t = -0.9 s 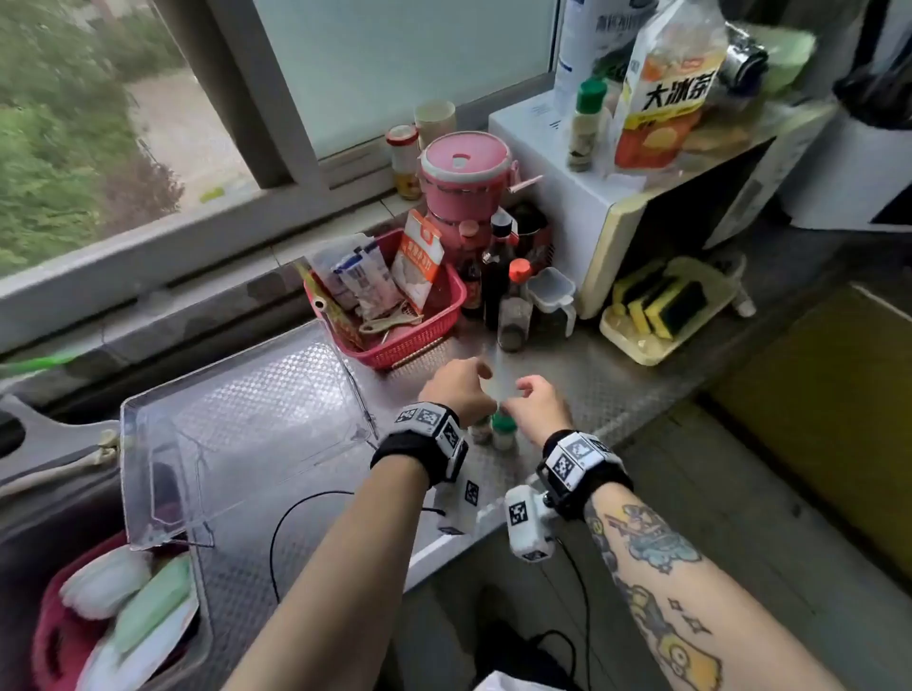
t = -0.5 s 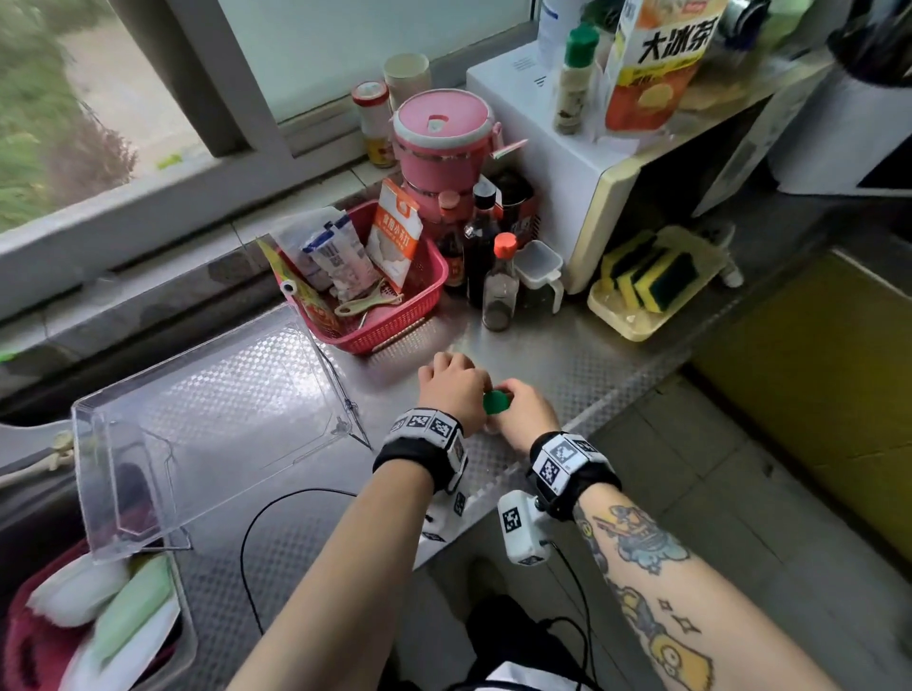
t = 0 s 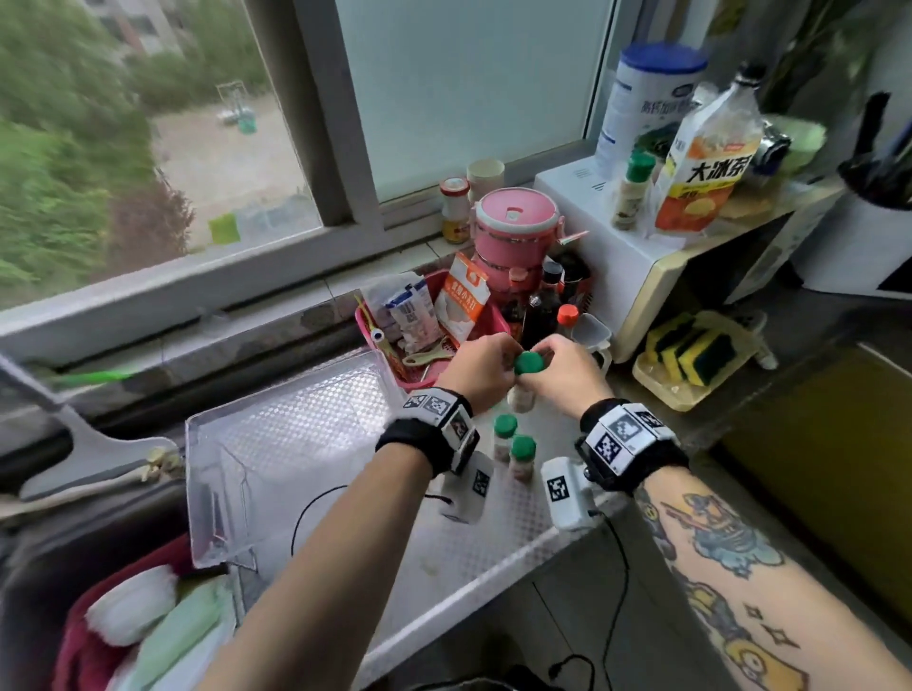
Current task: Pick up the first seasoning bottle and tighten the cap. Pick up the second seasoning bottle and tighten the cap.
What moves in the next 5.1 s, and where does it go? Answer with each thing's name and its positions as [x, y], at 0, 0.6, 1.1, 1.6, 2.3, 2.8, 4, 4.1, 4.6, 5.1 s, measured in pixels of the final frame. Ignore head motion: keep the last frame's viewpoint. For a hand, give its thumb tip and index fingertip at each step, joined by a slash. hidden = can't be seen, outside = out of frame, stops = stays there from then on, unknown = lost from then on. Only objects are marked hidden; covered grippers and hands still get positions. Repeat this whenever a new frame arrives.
green-capped seasoning bottle with pale contents: [524, 382] [359, 355] [355, 352] stops
green-capped seasoning bottle with brown contents: [522, 457] [522, 457] [522, 457] [522, 457] [522, 457] [522, 450] [315, 363] stops
left hand: [511, 369]/[520, 358] [344, 349]/[350, 337] [338, 349]/[344, 336] [335, 340]/[335, 327] [516, 430]/[510, 420] [519, 443]/[516, 448] [298, 349]/[297, 345] [301, 352]/[304, 348] [304, 348]/[307, 346] [293, 343]/[297, 352]
right hand: [516, 380]/[527, 361] [348, 357]/[353, 336] [345, 351]/[347, 331] [363, 355]/[379, 323] [521, 447]/[533, 414] [522, 461]/[526, 444] [300, 364]/[313, 343] [304, 366]/[314, 345] [309, 366]/[319, 344] [336, 368]/[352, 319]

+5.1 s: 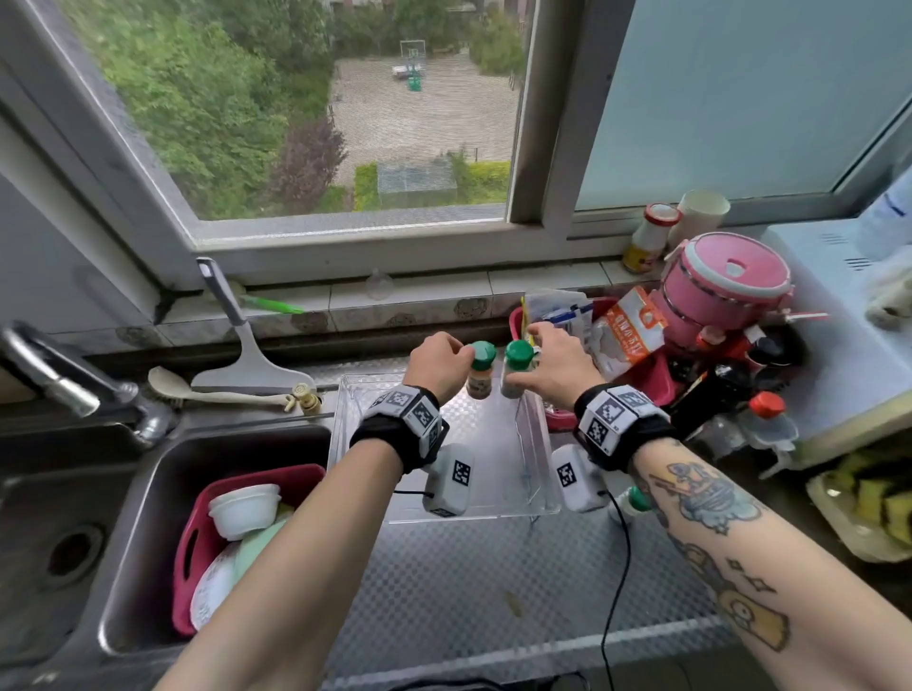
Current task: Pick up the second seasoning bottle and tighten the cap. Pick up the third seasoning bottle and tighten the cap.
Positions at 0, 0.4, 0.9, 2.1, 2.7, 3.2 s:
green-capped seasoning bottle with white contents: [631, 503] [631, 503] [631, 503] [466, 382] [452, 370] [451, 371]
left hand: [470, 344]/[466, 350] [515, 357]/[515, 351] [640, 481]/[626, 466] [472, 378]/[467, 369] [447, 356]/[440, 354] [448, 359]/[438, 359]
right hand: [502, 382]/[528, 335] [551, 412]/[582, 366] [628, 502]/[651, 463] [460, 386]/[474, 359] [443, 366]/[452, 342] [443, 372]/[456, 340]

